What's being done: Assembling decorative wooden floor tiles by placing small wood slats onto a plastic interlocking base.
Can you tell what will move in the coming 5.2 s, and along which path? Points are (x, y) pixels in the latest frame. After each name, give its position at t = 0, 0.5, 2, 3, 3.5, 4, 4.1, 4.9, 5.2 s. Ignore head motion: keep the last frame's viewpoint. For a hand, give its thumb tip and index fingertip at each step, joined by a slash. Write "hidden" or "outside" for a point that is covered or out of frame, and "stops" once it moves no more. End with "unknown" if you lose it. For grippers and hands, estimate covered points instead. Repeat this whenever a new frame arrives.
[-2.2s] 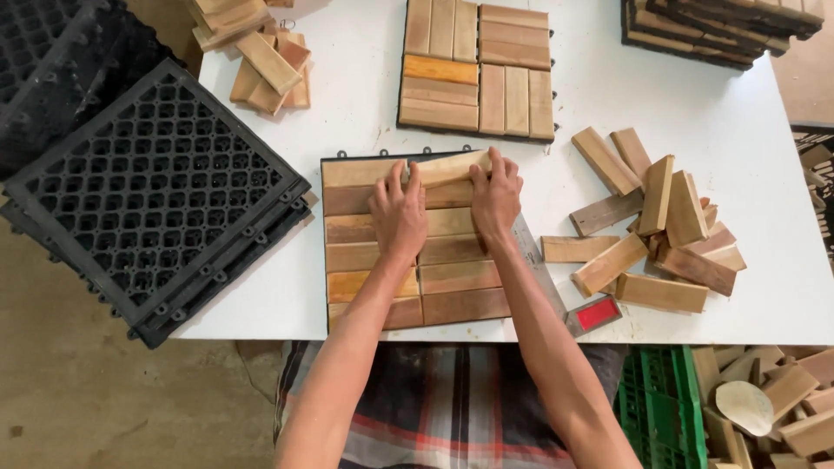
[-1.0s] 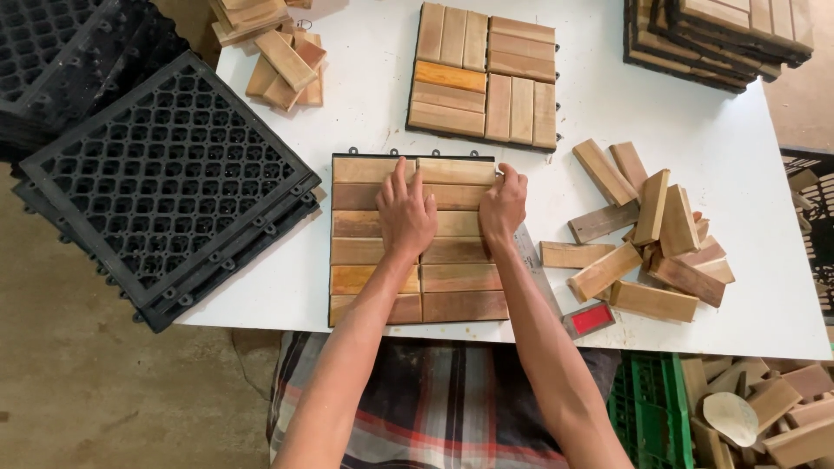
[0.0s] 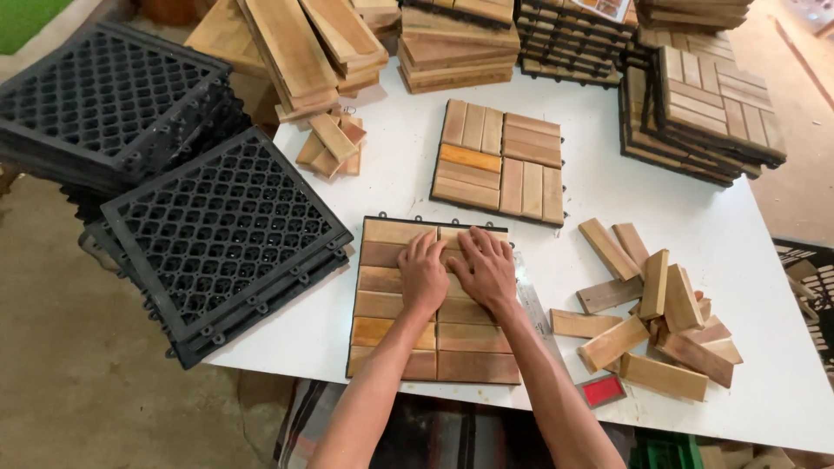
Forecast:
plastic tile base with wooden slats: (435, 300) (433, 301) (433, 293) (434, 300) (432, 301) (432, 314) stops
pale wooden slat: (469, 238) (454, 298) (454, 298) (454, 298) (454, 298) (454, 298) (454, 298) (436, 317) (449, 315)
brown wooden slat: (471, 270) (471, 270) (471, 270) (471, 270) (471, 270) (471, 270) (471, 270) (471, 270) (459, 288)
left hand: (436, 262)/(446, 244) (431, 277)/(422, 247) (422, 387)/(402, 325) (377, 396)/(357, 356) (394, 338)/(364, 300) (434, 345)/(411, 304) (454, 332)/(438, 293) stops
right hand: (449, 260)/(460, 236) (438, 302)/(440, 274) (488, 346)/(488, 315) (442, 401)/(457, 360) (471, 407)/(497, 367) (495, 344)/(511, 314) (479, 319)/(492, 287) (466, 272)/(465, 257) (465, 308)/(478, 272)

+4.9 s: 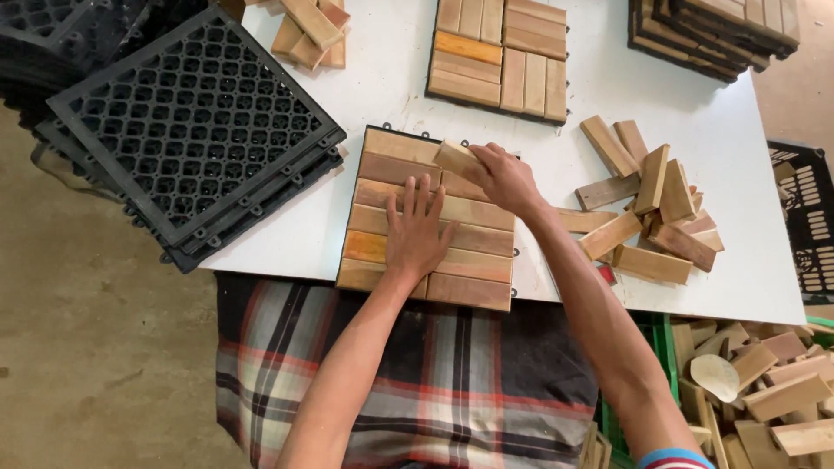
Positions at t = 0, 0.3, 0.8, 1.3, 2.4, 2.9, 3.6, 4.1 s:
pale wooden slat: (469, 165) (476, 174) (484, 197) (492, 214) (493, 205) (508, 175) (509, 182) (531, 191)
brown wooden slat: (464, 188) (471, 189) (485, 211) (501, 228) (514, 234) (533, 191) (535, 195) (555, 181)
tan wooden slat: (474, 214) (474, 214) (474, 214) (474, 214) (478, 222) (473, 183) stops
left hand: (459, 223)/(442, 190) (458, 221)/(442, 187) (472, 237)/(435, 184) (476, 240)/(434, 186) (449, 205)/(436, 191) (452, 210)/(441, 193) (455, 214)/(442, 195) (477, 224)/(449, 178)
right hand: (469, 167)/(467, 153) (467, 207)/(479, 171) (476, 221)/(478, 197) (472, 231)/(474, 200) (463, 222)/(469, 210) (456, 181)/(473, 177) (477, 185)/(501, 167) (499, 203)/(525, 190)

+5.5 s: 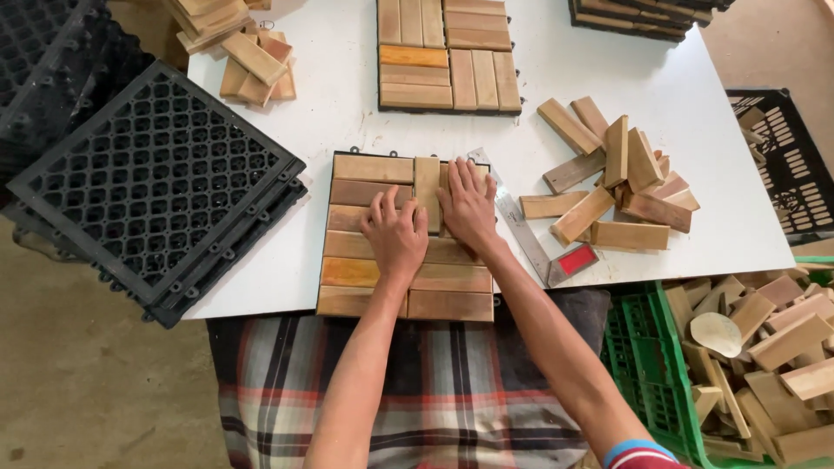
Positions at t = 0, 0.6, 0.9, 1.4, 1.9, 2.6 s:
brown wooden slat: (448, 189) (463, 189) (460, 195) (447, 254) (443, 270) (310, 146)
left hand: (421, 211)/(415, 206) (419, 213)/(412, 205) (416, 208)/(425, 209) (430, 258)/(425, 260) (432, 292)/(412, 283) (317, 160)/(301, 168)
right hand: (438, 189)/(449, 164) (481, 155)/(501, 136) (499, 169)/(497, 162) (483, 250)/(493, 237) (480, 273)/(494, 273) (329, 157)/(323, 169)

